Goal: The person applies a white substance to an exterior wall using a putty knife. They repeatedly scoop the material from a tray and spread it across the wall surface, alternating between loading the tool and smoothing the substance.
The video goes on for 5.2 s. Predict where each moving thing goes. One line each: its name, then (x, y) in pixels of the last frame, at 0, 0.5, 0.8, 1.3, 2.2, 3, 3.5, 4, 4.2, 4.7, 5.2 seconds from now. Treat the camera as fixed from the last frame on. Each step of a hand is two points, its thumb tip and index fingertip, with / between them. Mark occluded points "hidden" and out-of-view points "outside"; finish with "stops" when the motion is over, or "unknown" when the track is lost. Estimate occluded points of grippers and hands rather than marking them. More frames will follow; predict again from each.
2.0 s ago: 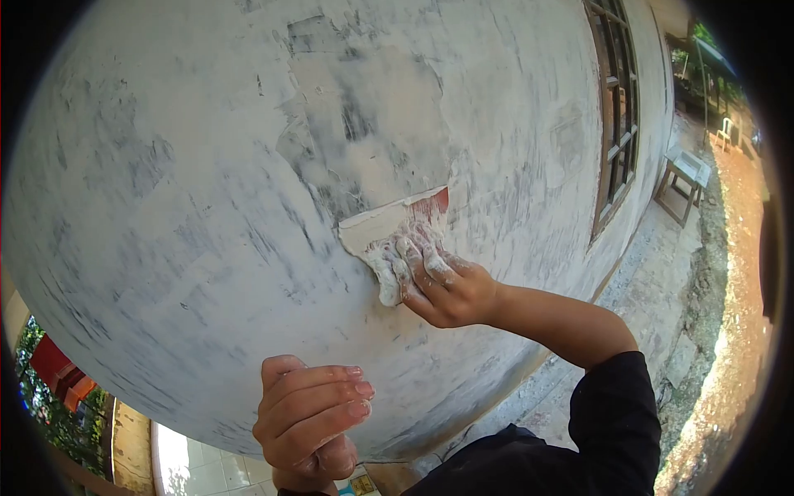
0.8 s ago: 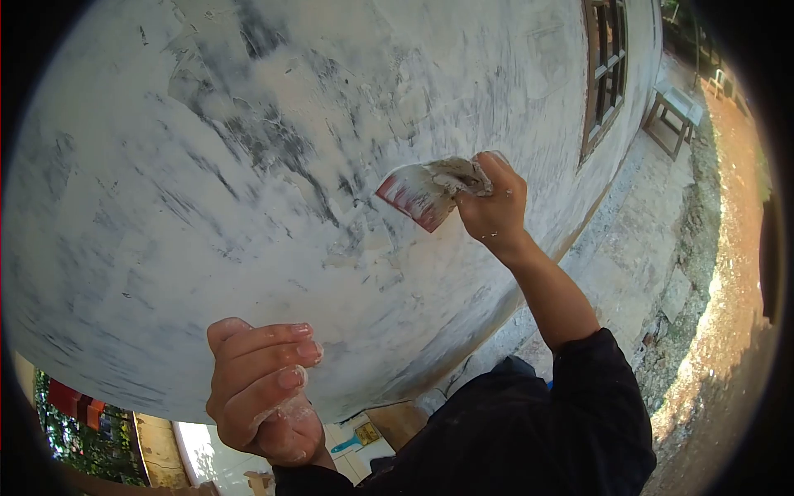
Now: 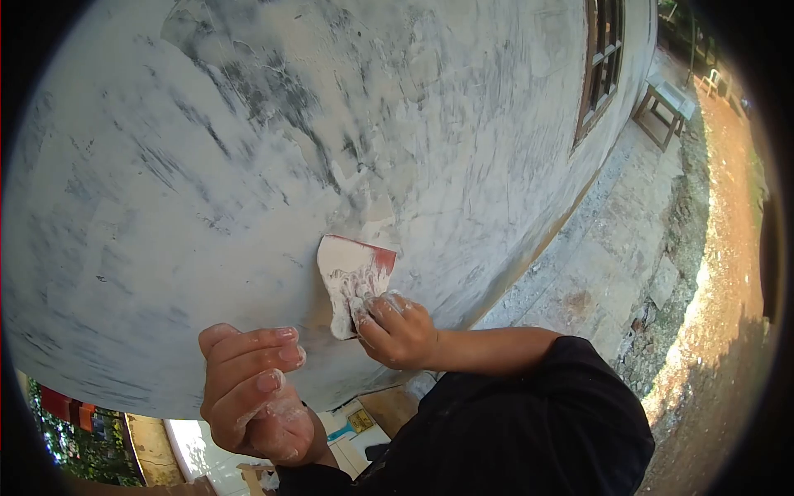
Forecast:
red putty knife coated in white putty: (354, 279) (374, 273) (490, 102) (459, 91) (520, 56) (504, 28) (498, 154) (518, 111) (527, 44) (551, 4) (503, 146)
left hand: (259, 413)/(266, 368) (280, 402)/(293, 347) (363, 305)/(393, 247) (442, 249)/(478, 152) (570, 117)/(575, 81) (535, 138)/(549, 97) (586, 154)/(597, 120) (568, 144)/(590, 95) (563, 134)/(585, 84) (553, 135)/(576, 84) (548, 128)/(569, 87)
right hand: (368, 325)/(362, 312) (411, 293)/(406, 275) (524, 109)/(519, 86) (463, 145)/(464, 126) (543, 58)/(542, 48) (512, 69)/(512, 57) (509, 199)/(508, 183) (540, 117)/(540, 108) (542, 50)/(544, 32) (571, 40)/(573, 25) (526, 183)/(529, 166)

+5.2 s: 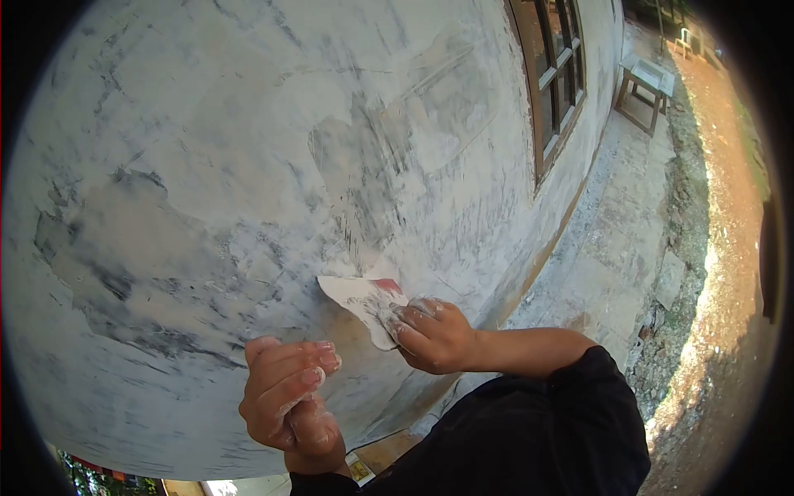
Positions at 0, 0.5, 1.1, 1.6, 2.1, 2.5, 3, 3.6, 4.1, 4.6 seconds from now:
red putty knife coated in white putty: (370, 305) (436, 202) (318, 272) (383, 216) (473, 156) (307, 292) (399, 194) (442, 161) (311, 280) (393, 155)
left hand: (301, 397)/(307, 366) (294, 391)/(302, 360) (264, 431)/(258, 406) (313, 415)/(328, 387) (314, 405)/(328, 378) (272, 440)/(267, 421) (319, 411)/(332, 383) (329, 395)/(343, 360) (284, 432)/(282, 414) (304, 415)/(311, 388)
right hand: (401, 333)/(394, 326) (466, 207)/(460, 184) (317, 331)/(314, 316) (412, 213)/(410, 195) (490, 180)/(497, 161) (315, 346)/(311, 338) (423, 187)/(419, 175) (462, 201)/(464, 178) (322, 338)/(318, 318) (424, 143)/(423, 126)

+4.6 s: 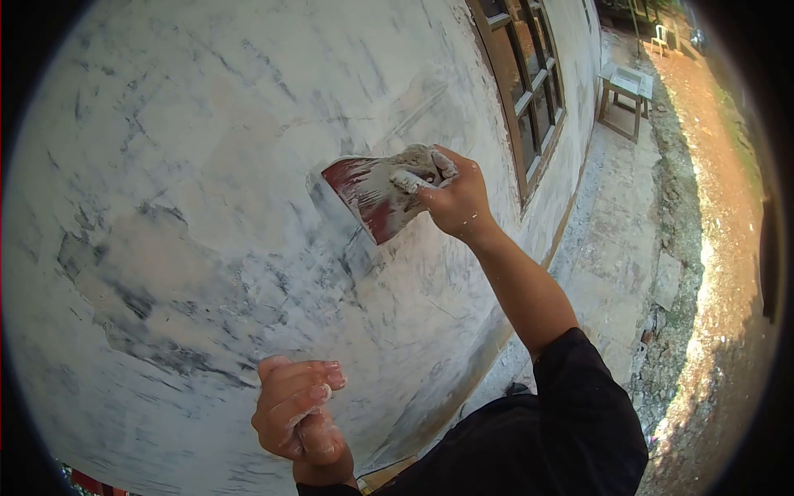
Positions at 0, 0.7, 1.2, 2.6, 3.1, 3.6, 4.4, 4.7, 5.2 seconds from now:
red putty knife coated in white putty: (378, 192) (299, 204) (301, 111) (268, 114) (297, 270) (602, 125) (674, 131) (683, 118) (674, 75)
left hand: (309, 413)/(314, 383) (312, 388)/(324, 362) (339, 278)/(355, 268) (256, 461)/(268, 446) (295, 437)/(289, 416) (591, 149)/(600, 129) (633, 100)/(639, 100) (653, 81)/(659, 81) (645, 62)/(647, 62)
right hand: (404, 179)/(403, 165) (326, 246)/(320, 240) (333, 82)/(332, 63) (293, 171)/(286, 153) (326, 297)/(325, 266) (618, 118)/(616, 122) (684, 128)/(681, 130) (691, 118)/(688, 119) (679, 73)/(676, 75)

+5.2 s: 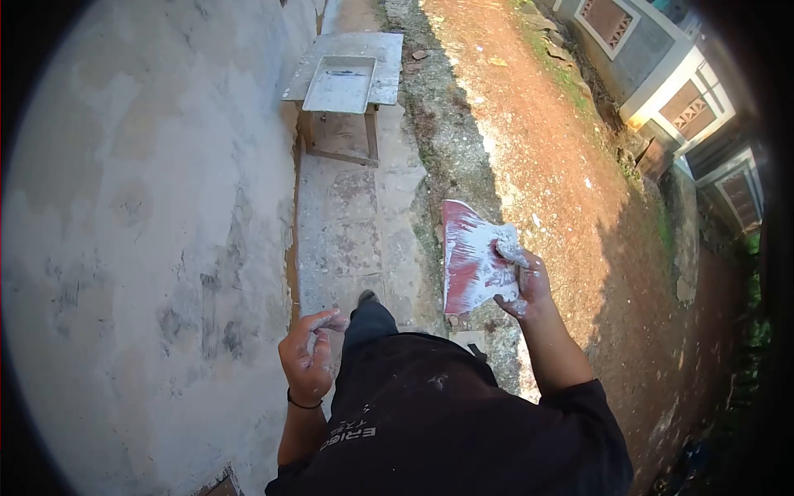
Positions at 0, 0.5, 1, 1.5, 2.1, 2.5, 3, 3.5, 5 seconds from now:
red putty knife coated in white putty: (476, 260) (411, 83) (360, 61) (362, 70) (343, 74) (325, 75) (341, 64) outside (256, 11)
left hand: (321, 337)/(332, 313) (326, 73)/(333, 67) (318, 75)/(320, 78) (322, 72)/(325, 77) (305, 74)/(309, 80) (302, 72)/(305, 77) (326, 62)/(328, 68) outside (281, 26)/(275, 17)
right hand: (503, 245)/(487, 241) (424, 75)/(419, 79) (366, 56)/(365, 59) (360, 74)/(363, 70) (337, 78)/(341, 75) (323, 75)/(328, 74) (348, 60)/(347, 64) outside (257, 1)/(251, 8)

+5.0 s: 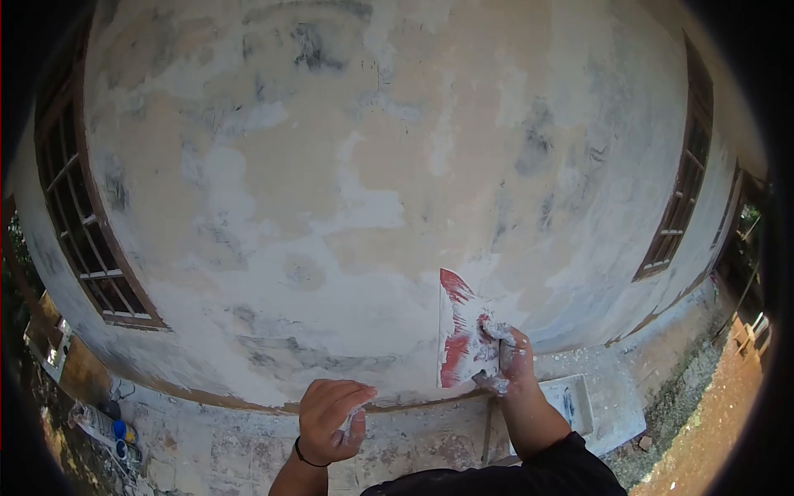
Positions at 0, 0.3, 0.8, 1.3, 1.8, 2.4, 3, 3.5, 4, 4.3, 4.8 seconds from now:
red putty knife coated in white putty: (469, 332) (444, 325) (352, 126) (312, 71) (298, 83) (308, 71) (314, 62) (294, 116) (321, 15) (308, 93) (329, 24)
left hand: (358, 406)/(370, 394) (354, 423)/(362, 408) (276, 363)/(265, 335) (221, 309)/(219, 286) (246, 283)/(247, 265) (261, 275)/(265, 260) (258, 276)/(262, 260) (257, 279)/(262, 267) (246, 281)/(253, 268) (251, 281)/(261, 268) (255, 280)/(264, 268)
right hand: (487, 322)/(474, 321) (460, 316)/(447, 315) (369, 147)/(365, 133) (312, 104)/(312, 86) (310, 112)/(306, 96) (317, 97)/(312, 89) (321, 89)/(316, 76) (313, 126)/(309, 122) (341, 15)/(333, 1) (319, 113)/(312, 107) (343, 8)/(337, 3)

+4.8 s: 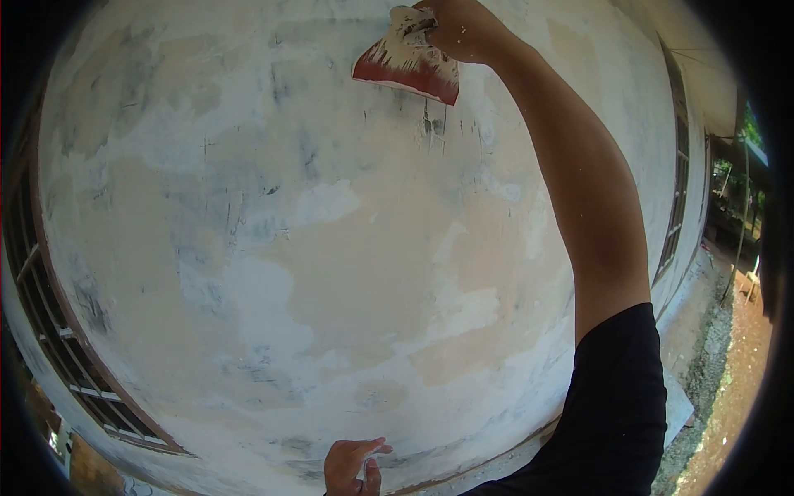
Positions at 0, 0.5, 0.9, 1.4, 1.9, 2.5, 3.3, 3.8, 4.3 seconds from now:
red putty knife coated in white putty: (407, 58) (395, 181) (413, 52) (411, 162) (420, 68) (406, 160) (399, 175) (406, 132) (403, 143)
left hand: (374, 457)/(383, 440) (382, 461)/(393, 444) (386, 461)/(398, 442) (373, 429)/(406, 404) (346, 96)/(424, 27) (336, 85)/(390, 32) (322, 68)/(365, 27) (307, 69)/(347, 29) (311, 63)/(346, 23)
right hand: (435, 37)/(418, 28) (424, 205)/(422, 204) (447, 31)/(432, 21) (420, 207)/(417, 194) (448, 50)/(421, 29) (419, 202)/(417, 192) (437, 193)/(435, 188) (416, 178)/(407, 158) (442, 185)/(434, 160)

